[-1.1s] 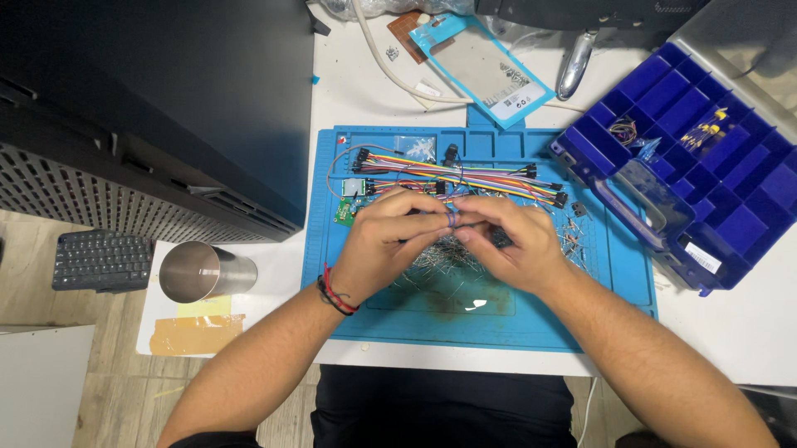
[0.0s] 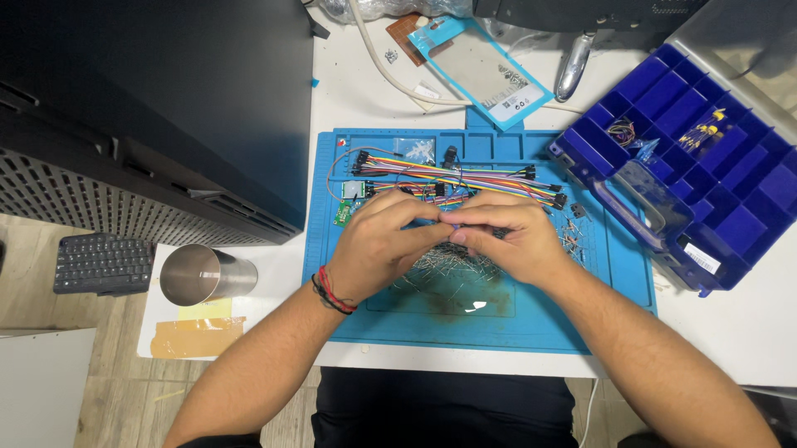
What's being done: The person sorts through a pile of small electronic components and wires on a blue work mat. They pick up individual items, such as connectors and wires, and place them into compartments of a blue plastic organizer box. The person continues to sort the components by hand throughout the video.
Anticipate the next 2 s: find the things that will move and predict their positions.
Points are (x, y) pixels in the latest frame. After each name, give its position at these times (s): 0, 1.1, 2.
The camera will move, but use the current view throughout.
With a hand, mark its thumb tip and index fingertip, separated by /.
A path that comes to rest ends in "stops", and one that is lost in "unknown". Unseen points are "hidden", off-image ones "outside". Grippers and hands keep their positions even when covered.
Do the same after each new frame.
small blue wire bundle: (451, 225) (453, 243) (454, 232)
left hand: (438, 232)/(453, 229) (453, 252)/(452, 241) (448, 234)/(450, 230)
right hand: (450, 236)/(445, 220) (451, 239)/(455, 238) (451, 233)/(457, 230)

